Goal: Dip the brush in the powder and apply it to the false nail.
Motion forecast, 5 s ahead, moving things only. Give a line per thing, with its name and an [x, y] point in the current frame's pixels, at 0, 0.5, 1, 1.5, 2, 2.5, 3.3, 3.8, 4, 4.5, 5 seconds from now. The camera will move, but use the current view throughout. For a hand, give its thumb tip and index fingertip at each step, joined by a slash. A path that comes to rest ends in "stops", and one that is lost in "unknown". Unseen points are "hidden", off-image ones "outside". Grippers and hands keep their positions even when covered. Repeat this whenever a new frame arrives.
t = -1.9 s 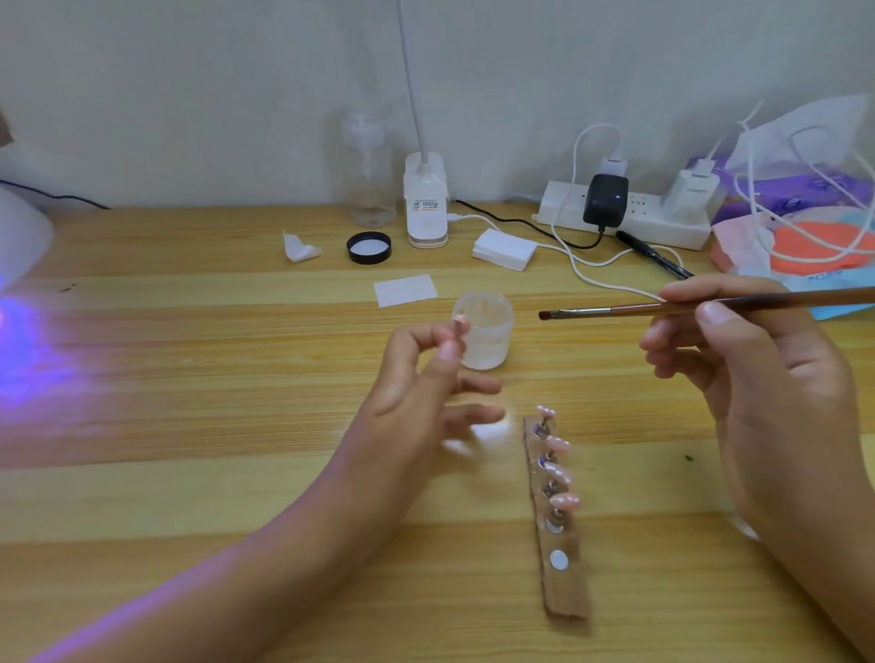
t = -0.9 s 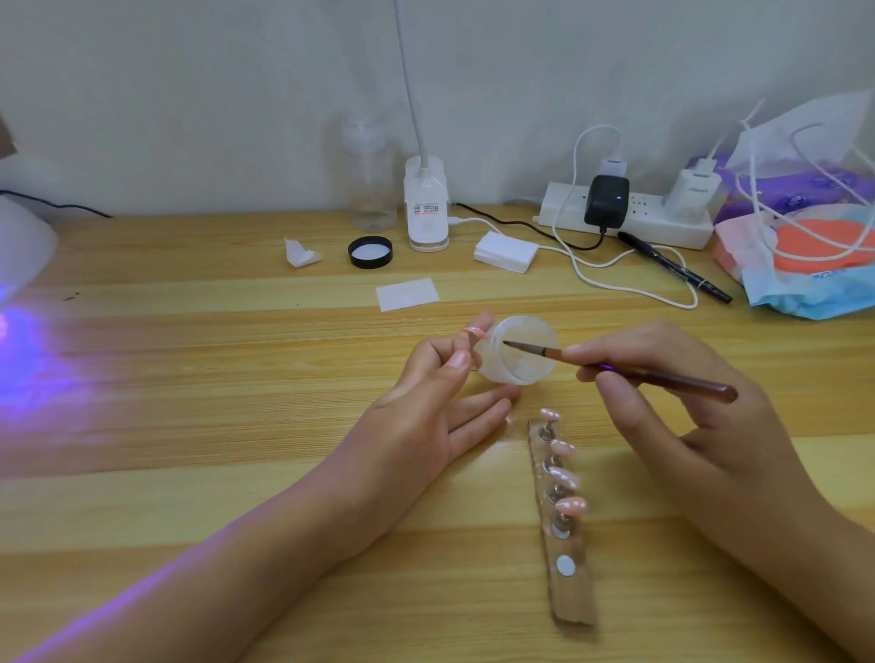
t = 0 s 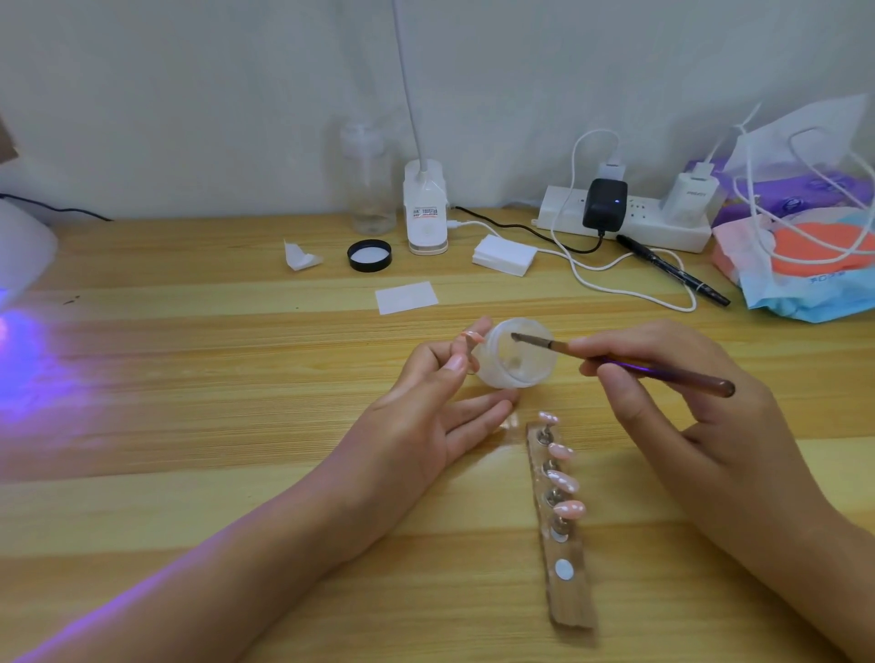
brown-handled nail brush: [623, 362] [672, 321] [688, 320] [653, 373] [700, 330] [693, 327] [689, 326] [671, 343] [679, 342] [715, 307] [691, 320]
small translucent jar: [514, 353] [499, 347] [496, 347] stops
large pink dotted false nail on stand: [472, 339] [450, 333] [444, 332] [443, 330] [443, 330] [443, 330] [511, 373] [510, 389] [513, 388] [496, 362] [447, 329]
left hand: [472, 351]/[492, 369] [455, 348]/[473, 353] [453, 350]/[465, 356] [458, 346]/[470, 357] [452, 346]/[464, 354] [452, 346]/[460, 354] [505, 399]/[518, 384] [508, 410]/[514, 400] [509, 411]/[516, 399] [493, 386]/[493, 377] [457, 337]/[460, 340]
right hand: [604, 368]/[567, 347] [675, 311]/[635, 311] [677, 306]/[650, 308] [633, 373]/[595, 373] [683, 322]/[648, 319] [691, 312]/[651, 318] [701, 312]/[675, 314] [673, 336]/[655, 345] [686, 335]/[651, 337] [720, 299]/[671, 297] [691, 325]/[660, 310]

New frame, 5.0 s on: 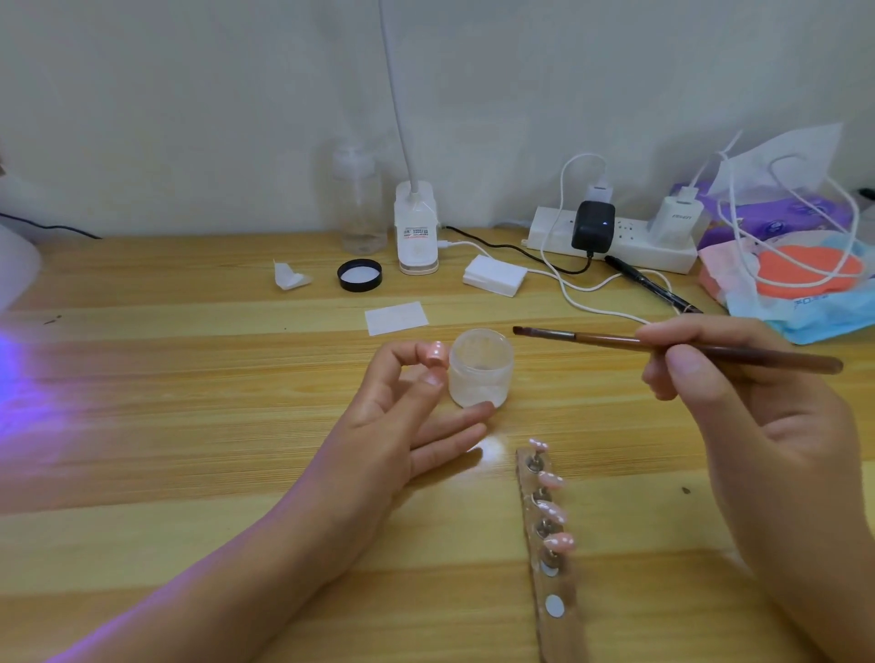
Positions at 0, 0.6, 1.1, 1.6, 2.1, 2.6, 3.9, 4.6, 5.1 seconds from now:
brown-handled nail brush: [678, 349] [617, 391] [638, 362] [687, 328] [649, 360] [653, 361] [656, 363] [645, 363] [671, 352]
small translucent jar: [481, 368] [500, 372] [488, 366] [480, 362] stops
large pink dotted false nail on stand: [435, 354] [446, 359] [442, 359] [453, 371] [494, 400] [495, 405] [491, 402] [486, 402] [500, 413]
left hand: [445, 363]/[449, 365] [452, 374]/[459, 374] [447, 377]/[457, 373] [460, 386]/[463, 379] [492, 422]/[501, 416] [493, 429]/[504, 425] [491, 430]/[488, 435] [495, 428]/[493, 433] [496, 428]/[502, 423]
right hand: [679, 353]/[647, 338] [612, 394]/[575, 380] [638, 365]/[611, 359] [712, 323]/[672, 317] [688, 344]/[650, 351] [684, 345]/[646, 358] [688, 350]/[640, 355] [681, 349]/[637, 354] [713, 329]/[667, 343]

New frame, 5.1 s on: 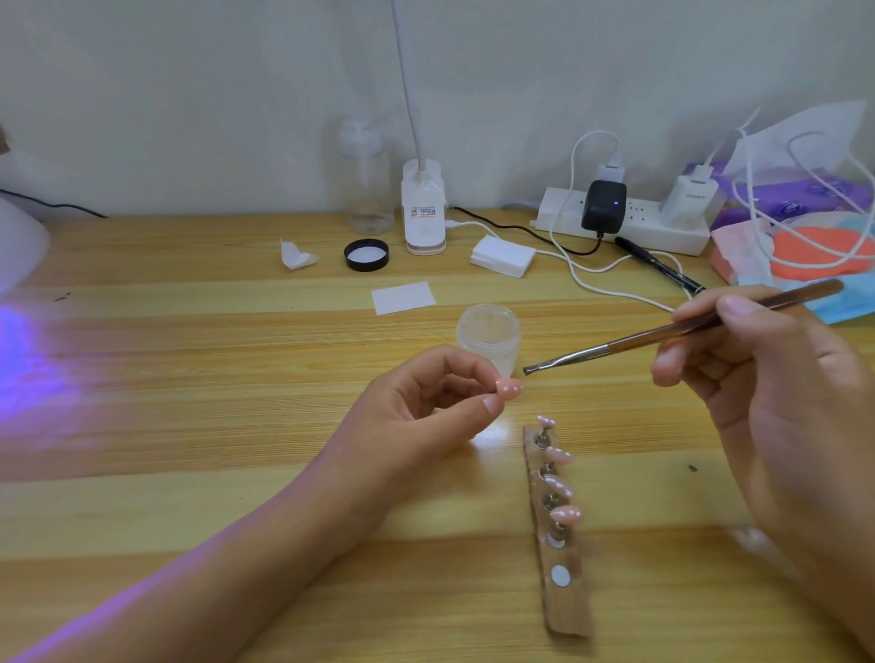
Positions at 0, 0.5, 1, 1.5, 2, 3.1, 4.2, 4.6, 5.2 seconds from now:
brown-handled nail brush: [684, 328] [661, 334] [686, 339] [705, 324] [703, 339] [703, 343] [705, 337] [699, 350] [682, 384]
right hand: [728, 304]/[680, 318] [708, 307]/[659, 322] [719, 314]/[680, 331] [745, 303]/[700, 311] [732, 311]/[695, 329] [725, 314]/[675, 332] [755, 297]/[685, 314] [723, 308]/[679, 335] [711, 349]/[669, 385]

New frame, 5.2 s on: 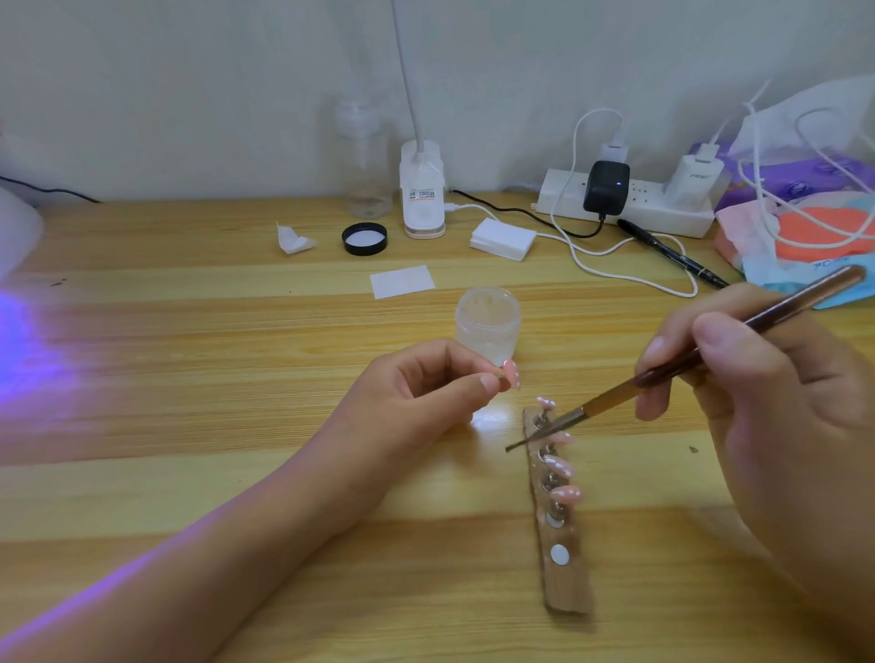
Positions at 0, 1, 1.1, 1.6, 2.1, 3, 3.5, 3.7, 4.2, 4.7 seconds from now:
brown-handled nail brush: [685, 361] [711, 343] [712, 331] [716, 323] [708, 350] [701, 314] [699, 309] [697, 308] [718, 294] [706, 301]
large pink dotted false nail on stand: [510, 373] [510, 371] [512, 371] [514, 366] [505, 358] [493, 355] [615, 606] [590, 573] stops
left hand: [495, 383]/[513, 387] [496, 383]/[504, 388] [504, 386]/[505, 392] [503, 377]/[522, 373] [497, 376]/[518, 369] [497, 372]/[509, 357] [611, 562]/[564, 543] [591, 570]/[569, 554] [535, 437]/[538, 416] [561, 418]/[563, 414]
right hand: [715, 325]/[672, 362] [758, 303]/[709, 319] [754, 292]/[703, 306] [760, 287]/[710, 306] [737, 300]/[697, 333] [743, 270]/[703, 306] [741, 266]/[703, 290] [732, 267]/[705, 290] [753, 261]/[724, 277] [750, 257]/[684, 274]

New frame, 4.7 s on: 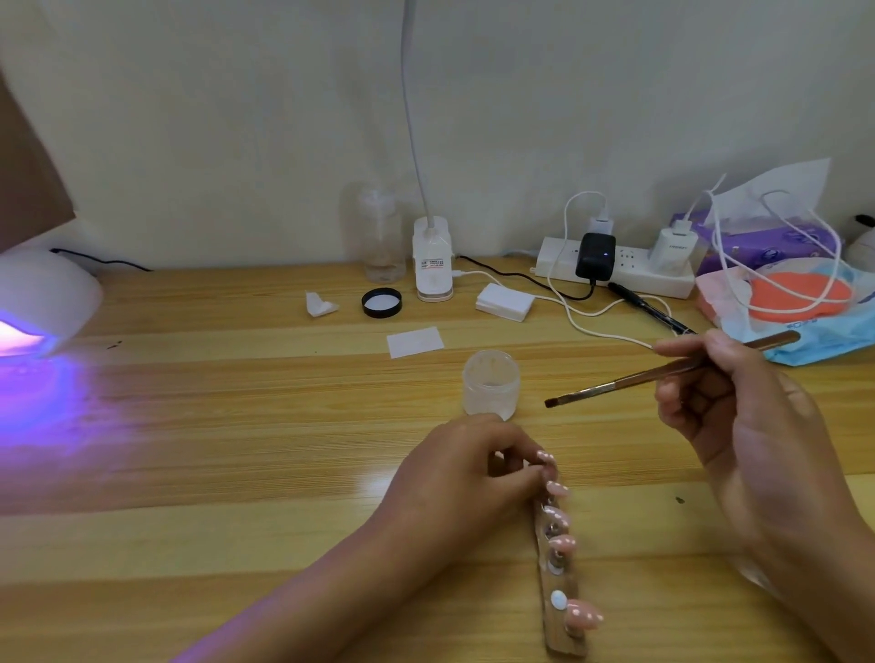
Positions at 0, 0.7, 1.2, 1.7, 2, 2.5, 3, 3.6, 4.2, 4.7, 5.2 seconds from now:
brown-handled nail brush: [673, 369] [663, 376] [641, 386] [672, 380] [649, 386] [682, 372] [690, 365] [691, 367] [671, 360] [635, 392] [601, 411]
small translucent jar: [491, 384] [491, 384] [491, 384] [491, 384] [491, 384] [491, 384] [491, 384] [491, 384] [491, 384] [495, 384] [517, 398]
tiny pink dotted false nail on stand: [544, 458] [526, 431] [525, 444] [532, 443] [530, 448] [531, 439] [544, 453] stops
small pink dotted false nail on stand: [556, 489] [556, 489] [556, 489] [556, 489] [556, 489] [556, 489] [556, 489] [555, 494] [472, 391] [448, 371] [479, 387]
left hand: [556, 471]/[557, 467] [531, 449]/[530, 442] [533, 457]/[531, 453] [534, 454]/[538, 450] [536, 461]/[534, 458] [535, 457]/[539, 437] [556, 469]/[545, 455] [549, 505]/[562, 494] [468, 401]/[478, 394] [453, 375]/[459, 373] [477, 398]/[487, 398]
right hand: [706, 332]/[651, 347] [674, 352]/[654, 369] [657, 370]/[629, 379] [687, 354]/[656, 369] [652, 361]/[638, 376] [685, 351]/[660, 364] [696, 338]/[675, 357] [701, 338]/[678, 358] [671, 346]/[640, 345] [629, 392]/[589, 376] [592, 413]/[550, 407]

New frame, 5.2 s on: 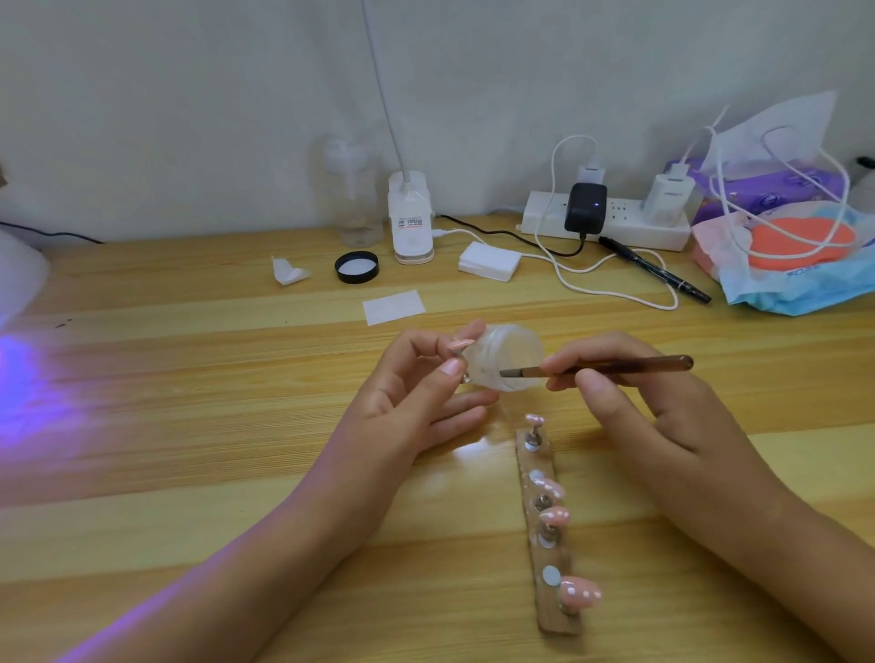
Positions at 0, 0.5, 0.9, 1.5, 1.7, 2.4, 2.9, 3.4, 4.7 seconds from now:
brown-handled nail brush: [596, 368] [658, 342] [672, 308] [637, 332] [634, 334] [652, 336] [670, 328] [648, 330] [671, 317]
small translucent jar: [503, 358] [472, 344] stops
small pink dotted false nail on stand: [459, 347] [439, 344] [476, 363] [500, 385] [499, 389] [515, 405] [519, 401] [510, 391] [508, 389]
left hand: [458, 361]/[469, 359] [440, 353]/[450, 351] [484, 373]/[484, 373] [498, 401]/[506, 393] [498, 402]/[507, 397] [510, 423]/[516, 417] [507, 414]/[513, 411] [502, 407]/[508, 404] [508, 406]/[505, 396]
right hand: [587, 371]/[540, 366] [647, 342]/[604, 345] [677, 296]/[659, 297] [649, 320]/[622, 323] [642, 323]/[617, 323] [659, 324]/[630, 328] [640, 329]/[628, 329] [651, 316]/[628, 324] [668, 305]/[648, 305]

